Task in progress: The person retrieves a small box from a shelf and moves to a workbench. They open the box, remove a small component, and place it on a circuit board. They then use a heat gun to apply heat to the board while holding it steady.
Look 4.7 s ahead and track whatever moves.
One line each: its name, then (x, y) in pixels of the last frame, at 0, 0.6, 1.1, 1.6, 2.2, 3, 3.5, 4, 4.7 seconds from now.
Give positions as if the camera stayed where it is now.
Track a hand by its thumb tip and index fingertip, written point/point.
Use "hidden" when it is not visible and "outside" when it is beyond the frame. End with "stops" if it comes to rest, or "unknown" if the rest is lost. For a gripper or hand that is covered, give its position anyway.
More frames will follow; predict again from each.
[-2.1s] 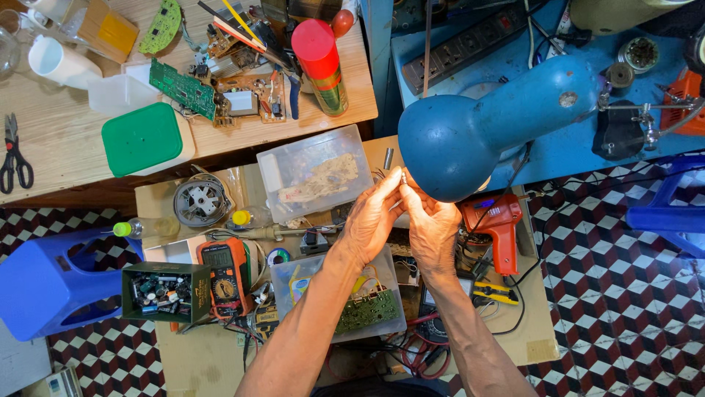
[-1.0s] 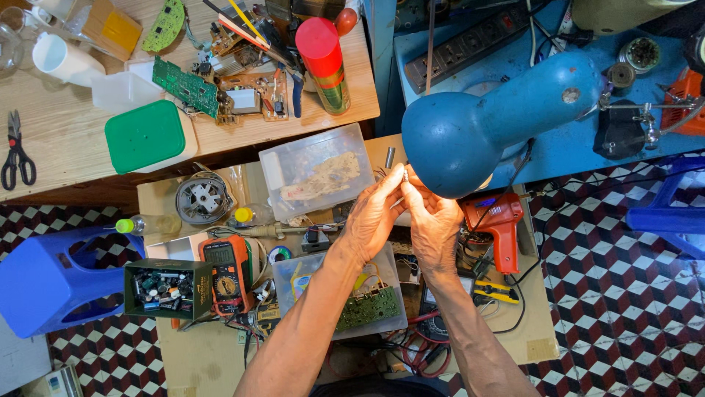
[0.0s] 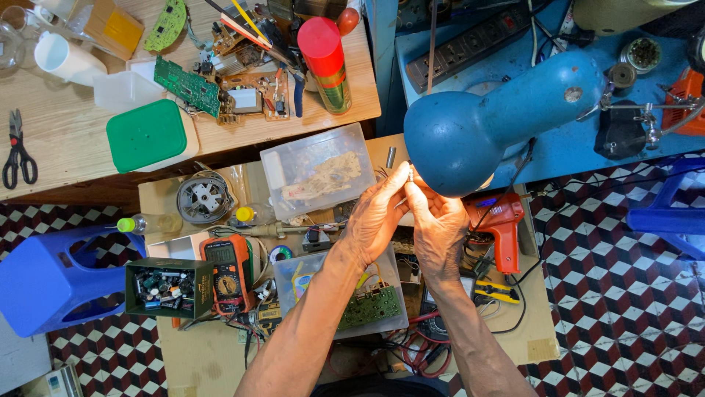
small black electronic component: (411, 172) (410, 170) (410, 171) (414, 187) (408, 197) hidden hidden hidden hidden
left hand: (399, 170)/(416, 168) (398, 171)/(416, 169) (398, 172)/(417, 171) (398, 186)/(420, 176) (391, 192)/(416, 184) (331, 262)/(349, 246) (229, 344)/(240, 339) (255, 349)/(272, 343) (244, 388)/(267, 374)
right hand: (411, 186)/(413, 174) (410, 188)/(413, 178) (410, 190)/(413, 179) (407, 192)/(409, 181) (404, 201)/(410, 197) (370, 271)/(375, 256) (364, 366)/(367, 353) outside/(341, 396) outside/(256, 385)

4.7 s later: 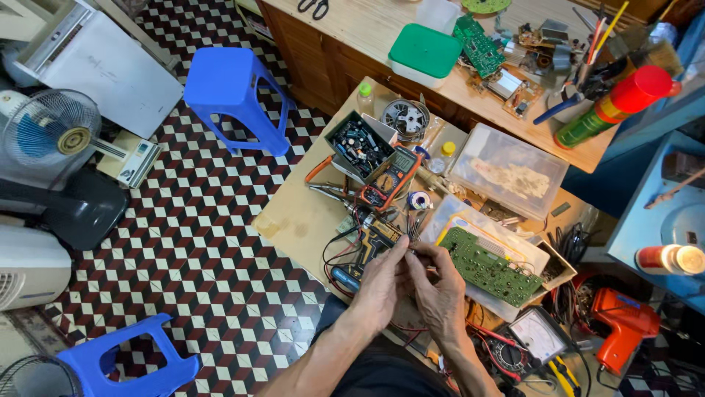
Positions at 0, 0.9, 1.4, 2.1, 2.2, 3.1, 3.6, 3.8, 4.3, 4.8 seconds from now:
small black electronic component: hidden hidden hidden hidden hidden hidden hidden hidden (575, 299) (559, 283)
green and beige circuit board with red wires: (489, 268) (489, 268) (498, 271) (494, 259) (495, 258) (497, 255) (495, 252) (499, 247) (493, 280) (471, 273)
left hand: (402, 243)/(414, 250) (419, 196)/(424, 174) (461, 266)/(498, 223) (469, 266)/(504, 209) (474, 265)/(497, 209) (493, 291)/(509, 271) (502, 288)/(533, 280) (516, 289)/(548, 288) (535, 261)/(544, 254) (499, 252)/(504, 252)
right hand: (410, 259)/(413, 249) (462, 271)/(463, 266) (554, 310)/(548, 305) (555, 290)/(549, 284) (556, 290)/(550, 284) (558, 291)/(551, 287) (557, 291)/(550, 287) (561, 291)/(553, 286) (591, 307)/(580, 294) (571, 294)/(566, 286)

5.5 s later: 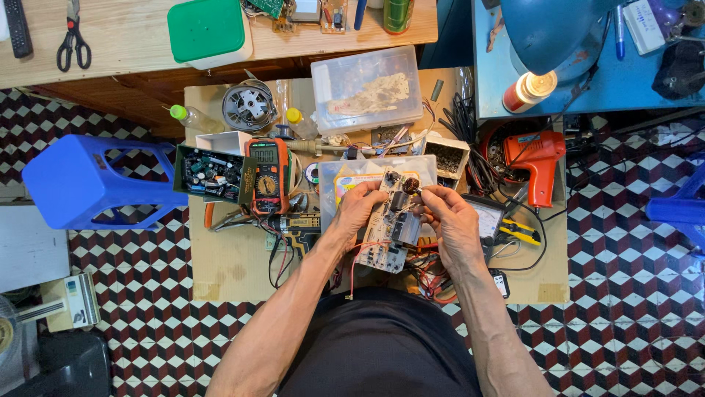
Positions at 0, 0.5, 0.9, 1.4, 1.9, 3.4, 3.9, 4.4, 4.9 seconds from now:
left hand: (385, 194)/(390, 188) (388, 195)/(393, 191) (386, 194)/(391, 191) (388, 194)/(390, 187) (381, 186)/(370, 167) (341, 218)/(339, 213) (302, 227)/(301, 221) (291, 227)/(292, 221) (316, 219)/(318, 211)
right hand: (429, 195)/(425, 190) (426, 197)/(424, 191) (429, 193)/(426, 188) (434, 193)/(430, 189) (427, 197)/(423, 193) (414, 241)/(416, 234) (415, 230)/(416, 223) (417, 231)/(426, 221) (446, 234)/(444, 233)

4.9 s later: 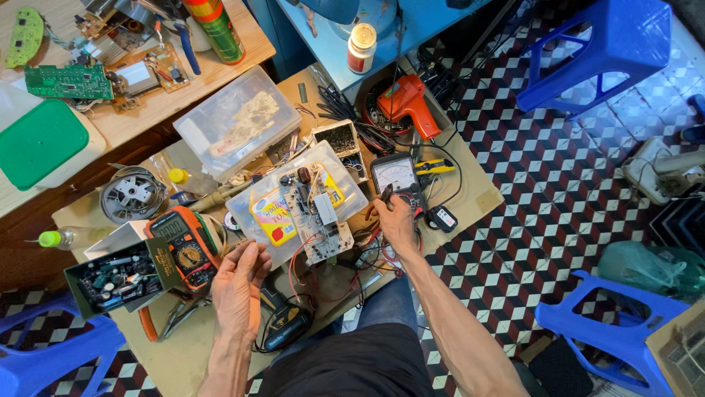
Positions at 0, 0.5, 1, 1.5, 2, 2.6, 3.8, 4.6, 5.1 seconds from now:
orange-handled cutting pliers: (381, 210) (477, 192) (463, 196) stops
red and black test leads: (388, 249) (388, 249) (388, 249) (393, 248) (390, 245) (380, 249) (368, 256) (405, 246) (405, 246)
left hand: (248, 250)/(249, 243) (248, 251)/(249, 240) (295, 245)/(288, 236) (298, 316)/(294, 314) (321, 349)/(319, 346) (306, 374)/(307, 366) (300, 363)/(304, 352) (299, 315)/(300, 305) (280, 316)/(281, 303)
right hand: (375, 201)/(373, 202) (473, 181)/(475, 191) (465, 186)/(474, 171) (411, 245)/(401, 238) (408, 223)/(405, 223) (347, 303)/(346, 302) (369, 294)/(368, 286) (392, 231)/(383, 225) (359, 247)/(364, 254)

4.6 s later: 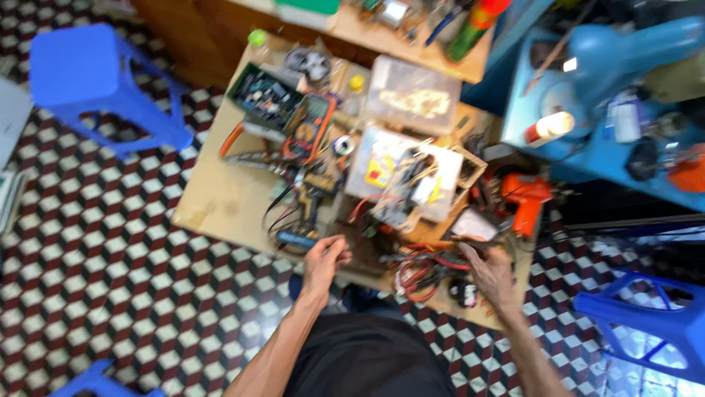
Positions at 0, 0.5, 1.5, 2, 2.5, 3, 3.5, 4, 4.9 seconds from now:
green and beige circuit board with red wires: (408, 187) (408, 187) (408, 187) (408, 187) (408, 187) (408, 187) (406, 214) (423, 166) (473, 172)
clear plastic box with yellow label: (403, 173) (403, 173) (403, 173) (403, 173) (403, 173) (402, 175) (392, 215) (396, 172) (411, 178)
bundle of black cable: (477, 146) (477, 146) (477, 146) (477, 146) (477, 146) (477, 146) (477, 146) (477, 146) (482, 163)
left hand: (340, 240)/(343, 237) (353, 218)/(355, 214) (361, 117)/(365, 120) (339, 107)/(341, 113) (350, 142)/(352, 147) (345, 149)/(347, 155) (339, 180)/(341, 186) (345, 148)/(345, 150) (373, 174)/(367, 174)
right hand: (464, 247)/(457, 240) (453, 225)/(444, 236) outside unknown

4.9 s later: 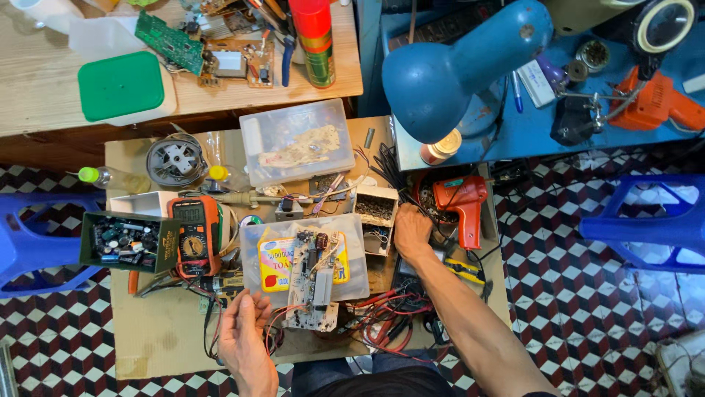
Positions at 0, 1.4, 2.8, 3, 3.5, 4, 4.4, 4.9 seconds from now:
small black electronic component: hidden hidden hidden hidden (360, 167) (356, 175) (354, 180) (351, 180)
red and black needle-nose pliers: hidden hidden (409, 289) (434, 266) (382, 234) (375, 234) stops
bundle of black cable: (397, 176) (380, 198) stops
left hand: (244, 302)/(245, 294) (302, 267)/(305, 252) (337, 201)/(343, 191) (343, 184)/(348, 177) (348, 176)/(354, 165) (347, 179)/(354, 165) (345, 182)/(352, 169) (343, 185)/(350, 174)
right hand: (406, 221)/(407, 213) (398, 249)/(400, 239) (418, 278)/(412, 270) (427, 275)/(406, 263) (373, 235)/(348, 243) (371, 245)/(356, 258) (368, 241)/(353, 256) (368, 238)/(352, 253)

